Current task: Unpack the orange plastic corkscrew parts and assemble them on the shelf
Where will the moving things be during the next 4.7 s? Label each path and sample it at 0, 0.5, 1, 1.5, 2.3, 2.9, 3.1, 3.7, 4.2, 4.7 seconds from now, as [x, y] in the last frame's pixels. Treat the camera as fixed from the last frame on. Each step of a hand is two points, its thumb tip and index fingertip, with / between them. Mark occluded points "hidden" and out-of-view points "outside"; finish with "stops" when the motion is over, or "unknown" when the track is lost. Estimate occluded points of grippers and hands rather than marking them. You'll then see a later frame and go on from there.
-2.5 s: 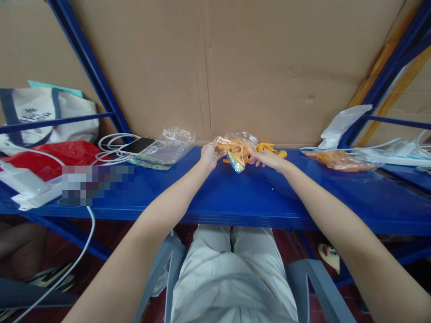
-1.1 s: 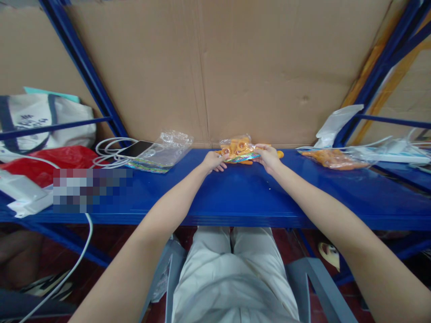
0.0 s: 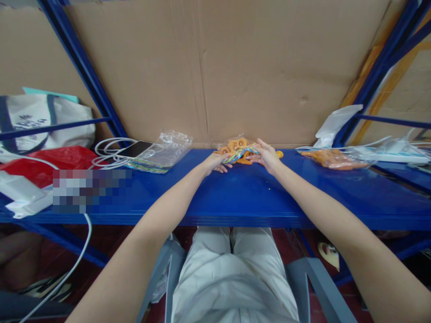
clear plastic bag with colorful header: [237, 150] [238, 145] [236, 140] [238, 147] [241, 144] [246, 142] [251, 137] [253, 129] [262, 131] [250, 129]
left hand: [230, 152]/[233, 160] [228, 142]/[232, 146] [229, 145]/[233, 138] [233, 149]/[237, 157] [243, 153]/[245, 151] [240, 164]/[238, 170] [231, 155]/[233, 153] [234, 163]/[233, 152] [235, 165]/[234, 156] [235, 166]/[234, 156]
right hand: [251, 147]/[257, 137] [250, 145]/[255, 133] [245, 147]/[243, 131] [253, 144]/[253, 133] [258, 134]/[260, 138] [255, 138]/[259, 137] [259, 132]/[263, 128] [267, 105]/[267, 103] [271, 112]/[271, 106] unknown

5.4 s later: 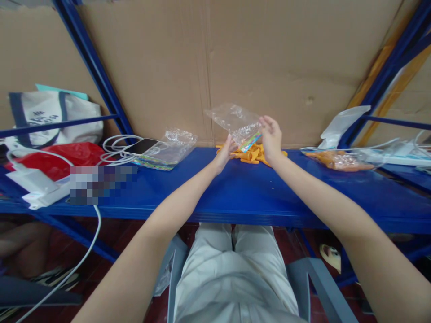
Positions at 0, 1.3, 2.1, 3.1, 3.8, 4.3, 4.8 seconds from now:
clear plastic bag with colorful header: [237, 124] [238, 147] [244, 143] [245, 133] [234, 132] [229, 145] [219, 180]
left hand: [229, 135]/[242, 136] [230, 148]/[231, 129] [230, 150]/[236, 137] [222, 135]/[225, 140] [215, 133]/[218, 137] [226, 140]/[222, 122] [226, 154]/[231, 159]
right hand: [257, 122]/[262, 115] [259, 139]/[260, 140] unknown

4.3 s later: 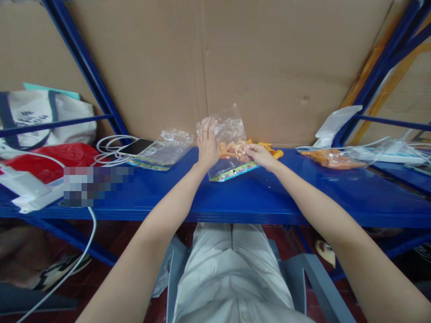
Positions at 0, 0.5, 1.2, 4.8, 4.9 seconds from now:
clear plastic bag with colorful header: [226, 145] [216, 180] [237, 127] [168, 151] [168, 151]
left hand: [223, 140]/[219, 122] [223, 154]/[228, 159] [220, 145]/[217, 129] [233, 156]/[233, 153] [230, 156]/[233, 154]
right hand: [241, 149]/[246, 156] [235, 164]/[239, 169] [252, 138]/[251, 141] unknown

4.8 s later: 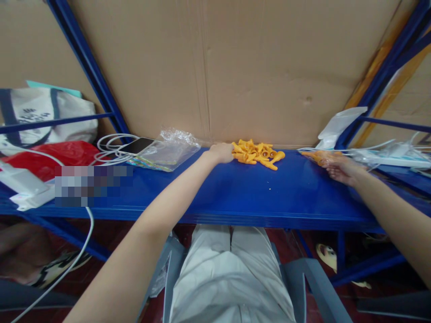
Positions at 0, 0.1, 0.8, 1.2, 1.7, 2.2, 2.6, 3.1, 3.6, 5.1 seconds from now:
clear plastic bag with colorful header: hidden [335, 160] [292, 119] [239, 140] [237, 146] [242, 148] [243, 149] [235, 144] [235, 145] [239, 145]
left hand: [233, 157]/[234, 153] [231, 157]/[233, 154] [231, 142]/[237, 148] [218, 130]/[230, 137] [221, 142]/[223, 140] [230, 145]/[231, 142] [221, 139]/[228, 142] [212, 138]/[221, 137] [219, 139]/[225, 140] [227, 150]/[228, 151]

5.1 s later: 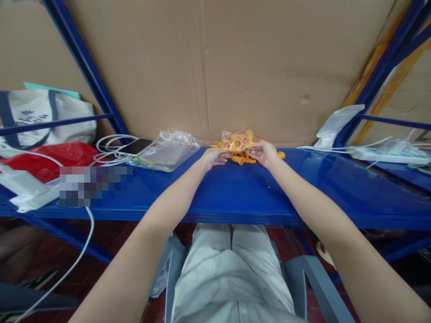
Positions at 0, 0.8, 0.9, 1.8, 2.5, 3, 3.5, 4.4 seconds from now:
left hand: [226, 149]/[228, 151] [225, 143]/[225, 138] [225, 142]/[225, 136] [229, 148]/[232, 151] [225, 140]/[234, 151] [233, 152]/[234, 155] [231, 142]/[235, 149] [232, 141]/[236, 143]
right hand: [253, 145]/[254, 139] [252, 140]/[250, 139] [252, 138]/[250, 137] [250, 143]/[246, 148] [250, 143]/[246, 143] [249, 146]/[246, 149] [249, 140]/[248, 143] [248, 140]/[246, 141]

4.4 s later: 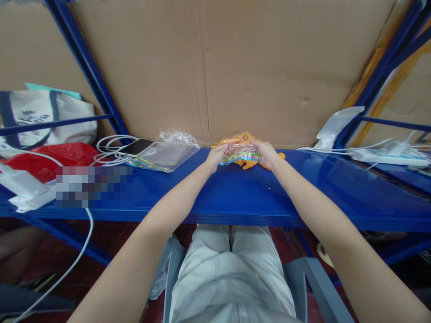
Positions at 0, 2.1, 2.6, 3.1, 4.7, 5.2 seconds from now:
clear plastic bag with colorful header: [240, 149] [241, 125] [245, 113] [243, 82] [167, 148] [164, 148]
left hand: [232, 142]/[236, 144] [230, 111]/[233, 115] [224, 98]/[229, 103] [216, 78]/[218, 80] [195, 163]/[194, 155] unknown
right hand: [248, 141]/[246, 142] [256, 109]/[259, 111] [263, 86]/[261, 89] [259, 50]/[254, 58] [255, 155]/[247, 152] [253, 157]/[245, 155]

